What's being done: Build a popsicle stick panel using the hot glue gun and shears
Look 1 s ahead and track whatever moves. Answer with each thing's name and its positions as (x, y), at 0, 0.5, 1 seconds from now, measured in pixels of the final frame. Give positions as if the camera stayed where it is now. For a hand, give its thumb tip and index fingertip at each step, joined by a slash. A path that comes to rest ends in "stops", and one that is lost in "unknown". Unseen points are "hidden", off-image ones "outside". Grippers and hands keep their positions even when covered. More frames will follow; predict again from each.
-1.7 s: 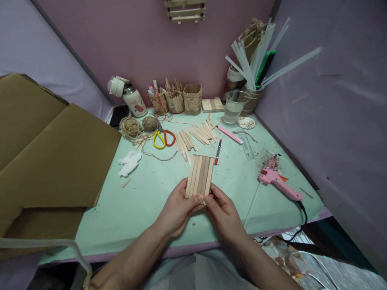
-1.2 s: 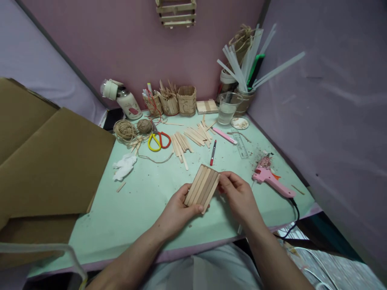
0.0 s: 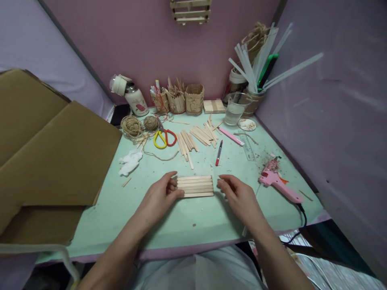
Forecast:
left hand: (183, 188)/(178, 173) (206, 221)/(196, 179) (202, 201)/(195, 170)
right hand: (219, 179)/(217, 179) (194, 211)/(198, 179) (209, 200)/(210, 175)

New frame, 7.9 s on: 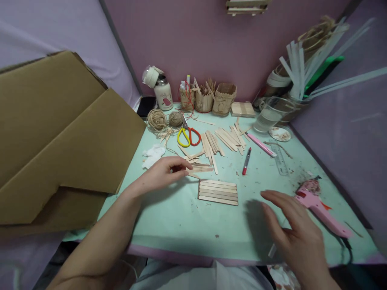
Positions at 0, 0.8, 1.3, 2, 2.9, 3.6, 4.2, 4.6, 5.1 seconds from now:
green and black shears: (320, 77) (320, 77) (320, 77) (320, 77) (320, 77) (320, 77) (320, 77) (310, 86) (335, 62)
thin wooden craft stick: (193, 176) (197, 178) (197, 177) (197, 177) (202, 187) (199, 182) (195, 174) stops
left hand: (188, 171)/(192, 171) (201, 180)/(201, 180) (199, 181)/(199, 183) (199, 182)/(199, 186) (202, 193)/(204, 194) (200, 187)/(201, 189) (196, 177)/(197, 180) stops
right hand: (265, 206)/(261, 197) (206, 191)/(202, 186) (218, 191)/(215, 186) (248, 184)/(246, 180) (222, 138)/(224, 139) (180, 135)/(182, 130) (304, 83)/(305, 74) (301, 84)/(302, 74) (331, 53)/(334, 46)

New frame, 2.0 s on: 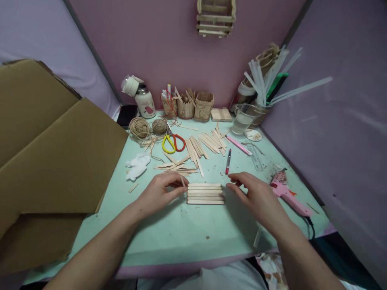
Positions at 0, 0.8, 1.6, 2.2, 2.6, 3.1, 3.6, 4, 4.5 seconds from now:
green and black shears: (275, 88) (275, 88) (275, 88) (275, 88) (269, 95) (283, 76) (287, 118) (220, 169) (189, 185)
thin wooden craft stick: (183, 183) (189, 192) (185, 187) (181, 180) (180, 179) (182, 180) (178, 178) (176, 180) (167, 180)
left hand: (185, 187)/(186, 191) (189, 198)/(191, 199) (187, 192)/(188, 194) (182, 183)/(184, 186) (182, 181)/(184, 185) (182, 183)/(185, 186) (182, 180)/(182, 184) (179, 177)/(180, 178) (181, 182)/(177, 185)
right hand: (230, 183)/(228, 179) (204, 143)/(206, 144) (164, 143)/(166, 137) (264, 93)/(264, 86) (262, 94)/(262, 86) (278, 71)/(280, 65) (287, 124)/(272, 129) (214, 183)/(222, 178) (194, 191)/(199, 167)

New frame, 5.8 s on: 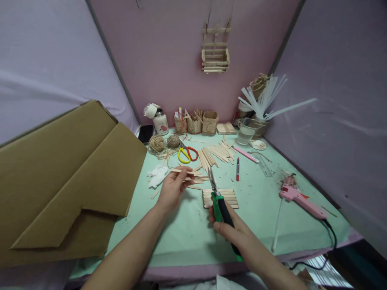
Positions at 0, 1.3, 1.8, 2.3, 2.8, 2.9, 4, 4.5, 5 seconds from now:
green and black shears: (218, 203) (239, 195) (234, 206) (231, 210) (230, 209) (230, 209) (231, 220) (273, 262) (322, 276)
wooden craft stick: hidden hidden (210, 177) (213, 185) (212, 188) (212, 188) (216, 197) (249, 225) (263, 219)
left hand: (188, 168)/(190, 170) (187, 168)/(188, 168) (215, 177)/(214, 183) (219, 187)/(215, 194) (221, 189)/(216, 197) (220, 189)/(217, 197) (222, 200)/(221, 205) (259, 232)/(254, 237) (279, 226)/(271, 232)
right hand: (216, 219)/(210, 209) (234, 210)/(235, 188) (233, 225)/(224, 198) (233, 231)/(224, 219) (233, 233)/(220, 211) (233, 234)/(221, 211) (234, 246)/(229, 239) outside/(265, 277) outside/(298, 275)

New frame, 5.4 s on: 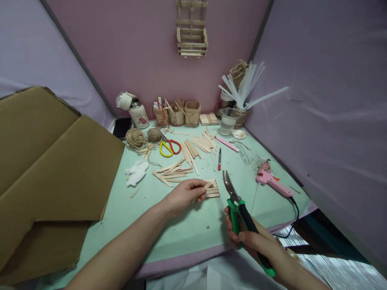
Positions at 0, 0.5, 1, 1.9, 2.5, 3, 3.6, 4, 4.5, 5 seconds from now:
green and black shears: (236, 209) (217, 198) (222, 192) (223, 194) (218, 199) (214, 203) (216, 202) stops
wooden craft stick: (207, 186) (161, 166) (147, 155) hidden hidden hidden hidden hidden hidden hidden
wooden craft stick: hidden hidden hidden hidden (174, 170) (179, 166) (193, 172) (195, 175) stops
left hand: (213, 189)/(212, 187) (169, 166)/(166, 167) (157, 157)/(156, 156) (181, 161)/(178, 162) (187, 158)/(184, 162) (184, 160)/(184, 164) (197, 169)/(195, 169) (199, 172)/(198, 172) (201, 173)/(200, 174) (201, 174)/(200, 175)
right hand: (238, 232)/(224, 213) (215, 219)/(207, 201) (218, 208)/(213, 195) (218, 211)/(213, 196) (215, 218)/(208, 203) (213, 225)/(205, 212) (216, 225)/(205, 206) stops

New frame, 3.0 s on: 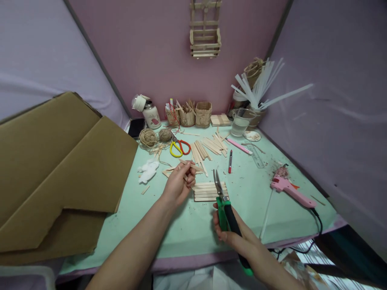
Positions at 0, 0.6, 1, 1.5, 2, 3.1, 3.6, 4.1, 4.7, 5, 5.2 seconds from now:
green and black shears: (223, 206) (224, 205) (225, 205) (226, 205) (226, 204) (230, 208) (277, 236) (325, 276) (240, 217) (236, 217) (235, 216)
wooden craft stick: (188, 167) (202, 173) (203, 177) (205, 178) (205, 179) (209, 182) (253, 195) (279, 216) (186, 192) hidden hidden
left hand: (193, 161)/(193, 165) (206, 170)/(204, 170) (208, 174)/(207, 173) (210, 175)/(208, 176) (209, 176)/(208, 177) (213, 179)/(213, 181) (263, 194)/(260, 198) (294, 217)/(285, 218) (191, 174)/(191, 180) (183, 192)/(183, 196) (183, 194)/(180, 197)
right hand: (221, 228)/(213, 214) (224, 229)/(213, 209) (225, 229)/(214, 207) (226, 228)/(214, 207) (226, 227)/(215, 208) (226, 229)/(219, 216) (261, 253)/(256, 231) (306, 288)/(296, 271) (232, 232)/(227, 213) (227, 233)/(222, 214) (227, 233)/(223, 213)

